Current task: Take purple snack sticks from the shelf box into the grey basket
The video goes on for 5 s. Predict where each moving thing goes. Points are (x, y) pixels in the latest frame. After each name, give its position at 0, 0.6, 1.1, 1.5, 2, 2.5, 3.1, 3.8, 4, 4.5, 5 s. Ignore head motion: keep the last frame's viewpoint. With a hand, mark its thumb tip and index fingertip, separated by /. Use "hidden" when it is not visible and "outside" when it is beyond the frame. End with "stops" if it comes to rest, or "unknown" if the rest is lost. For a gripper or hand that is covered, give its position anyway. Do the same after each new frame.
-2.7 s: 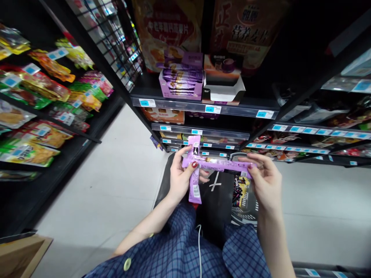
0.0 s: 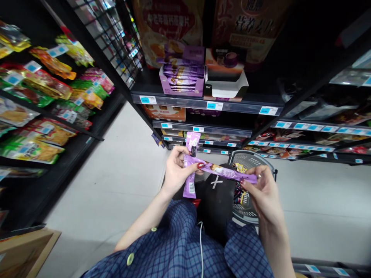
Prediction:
purple snack stick: (220, 171) (225, 176) (230, 168) (229, 171) (228, 161) (224, 165) (223, 167) (236, 170) (231, 164) (235, 172) (233, 169)
purple snack stick: (191, 166) (191, 173) (198, 175) (197, 185) (214, 165) (211, 179) (209, 187) (209, 199) (204, 196) (205, 201) (202, 197)
left hand: (201, 165)/(188, 156) (208, 177)/(206, 169) (212, 173)/(207, 167) (218, 193)/(215, 190) (224, 171)/(221, 178) (222, 164)/(226, 172) (232, 177)/(225, 179) (233, 196)/(230, 195) (229, 192)/(228, 189) (229, 200)/(230, 197) (219, 190)/(219, 192)
right hand: (242, 179)/(254, 174) (236, 182)/(239, 177) (245, 171)/(251, 164) (233, 170)/(241, 146) (230, 162)/(230, 149) (230, 159)/(231, 165) (229, 157)/(231, 153) (250, 151)/(250, 156) (228, 167)/(241, 152) (252, 153)/(250, 156) (261, 152)/(259, 158)

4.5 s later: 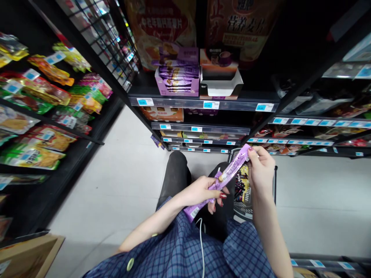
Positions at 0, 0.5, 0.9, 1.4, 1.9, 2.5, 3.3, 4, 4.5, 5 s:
purple snack stick: (232, 168) (230, 165) (227, 163) (225, 165) (224, 166) (223, 169) (231, 174) (227, 180) (243, 172) (257, 182)
purple snack stick: (204, 198) (201, 194) (198, 189) (192, 172) (191, 172) (190, 168) (199, 186) (214, 197) (221, 198) (209, 183)
left hand: (227, 196)/(228, 193) (217, 186)/(217, 188) (206, 178)/(214, 166) (206, 175)/(206, 162) (205, 174)/(204, 163) (204, 169)/(203, 167) (215, 188)/(211, 182) (230, 204)/(228, 198) (228, 194)/(226, 207) (219, 177)/(216, 165)
right hand: (248, 149)/(246, 152) (256, 147)/(255, 153) (254, 149)/(255, 144) (249, 168)/(255, 154) (249, 170)/(254, 156) (249, 168)/(253, 162) (244, 162)/(255, 154) (234, 159)/(226, 170) (245, 180)/(232, 165) (254, 177)/(257, 180)

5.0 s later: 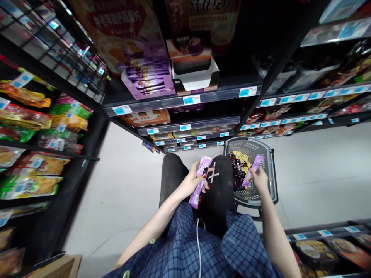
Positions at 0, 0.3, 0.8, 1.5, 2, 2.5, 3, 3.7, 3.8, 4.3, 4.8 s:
purple snack stick: (200, 182) (201, 179) (212, 165) (187, 156) (187, 152) (201, 163) (212, 167) (210, 165) (208, 165) (205, 165) (202, 170)
left hand: (209, 175)/(206, 162) (209, 168)/(210, 167) (208, 183)/(211, 180) (173, 157)/(167, 149) (175, 148)/(171, 144) (185, 160)/(182, 154) (192, 172)/(195, 158) (193, 174)/(199, 163) (191, 172)/(197, 163) (192, 170)/(198, 168) (187, 174)/(196, 164)
right hand: (250, 166)/(253, 168) (237, 161)/(236, 162) (224, 145)/(226, 148) (212, 159)/(213, 159) (209, 163)/(207, 161) (217, 165)/(220, 159) (223, 160)/(224, 157) (230, 154)/(231, 152) (228, 156)/(230, 154) (221, 153)/(223, 154) (230, 164)/(228, 162)

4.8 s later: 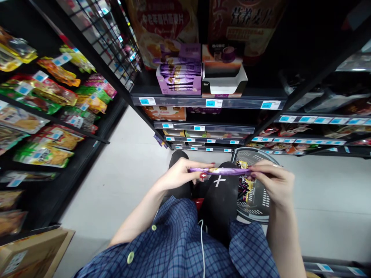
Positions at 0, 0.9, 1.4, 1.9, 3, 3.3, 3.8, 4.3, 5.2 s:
purple snack stick: (220, 171) (228, 173) (228, 174) (225, 174) (240, 177) (227, 169) (221, 170) (219, 172) (214, 171)
left hand: (205, 173)/(214, 165) (231, 194)/(227, 188) (233, 195)/(229, 185) (234, 198)/(230, 183) (201, 175)/(217, 166) (208, 181)/(209, 165) (202, 176)/(204, 172) (202, 177)/(198, 175) (200, 163)/(190, 161)
right hand: (249, 171)/(249, 169) (241, 148)/(241, 143) (238, 146)/(239, 142) (229, 149)/(229, 146) (279, 176)/(288, 184) (260, 172)/(266, 156) (246, 174)/(247, 173) (242, 177)/(243, 178) (242, 185)/(237, 185)

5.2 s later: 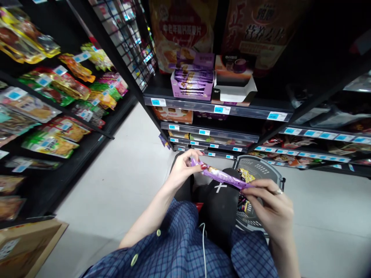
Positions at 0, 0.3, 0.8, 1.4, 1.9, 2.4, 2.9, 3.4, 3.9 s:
purple snack stick: (220, 175) (220, 175) (228, 187) (228, 184) (224, 191) (218, 189) (225, 185) (231, 178) (233, 178)
left hand: (206, 166)/(197, 163) (207, 170)/(205, 158) (209, 193)/(213, 191) (211, 194)/(217, 186) (229, 189)/(232, 201) (232, 190)/(225, 194) (231, 193)/(224, 192) (237, 182)/(232, 189) (232, 178)/(230, 191)
right hand: (246, 191)/(242, 191) (243, 187)/(242, 186) (249, 189)/(243, 192) (243, 188)/(237, 187) (239, 189)/(233, 192) (235, 184)/(239, 187) (240, 178)/(251, 176) (247, 169)/(251, 163) (239, 170)/(244, 163)

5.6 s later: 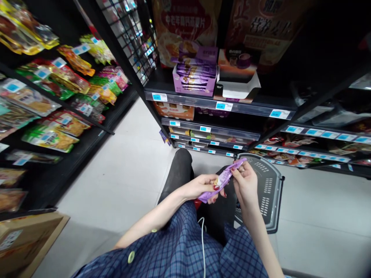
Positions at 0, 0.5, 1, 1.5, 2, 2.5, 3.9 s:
purple snack stick: (222, 180) (225, 178) (228, 172) (226, 173) (236, 173) (246, 200) (227, 176)
left hand: (221, 189)/(223, 187) (222, 193)/(218, 191) (221, 182)/(218, 184) (216, 178)/(217, 184) (218, 180)/(218, 172) (213, 194)/(220, 192) (218, 183)/(226, 169)
right hand: (231, 167)/(235, 164) (234, 167)/(240, 164) (224, 174)/(225, 167) (220, 178)/(223, 168) (236, 176)/(237, 170) (234, 196)/(235, 189) (230, 181)/(231, 181)

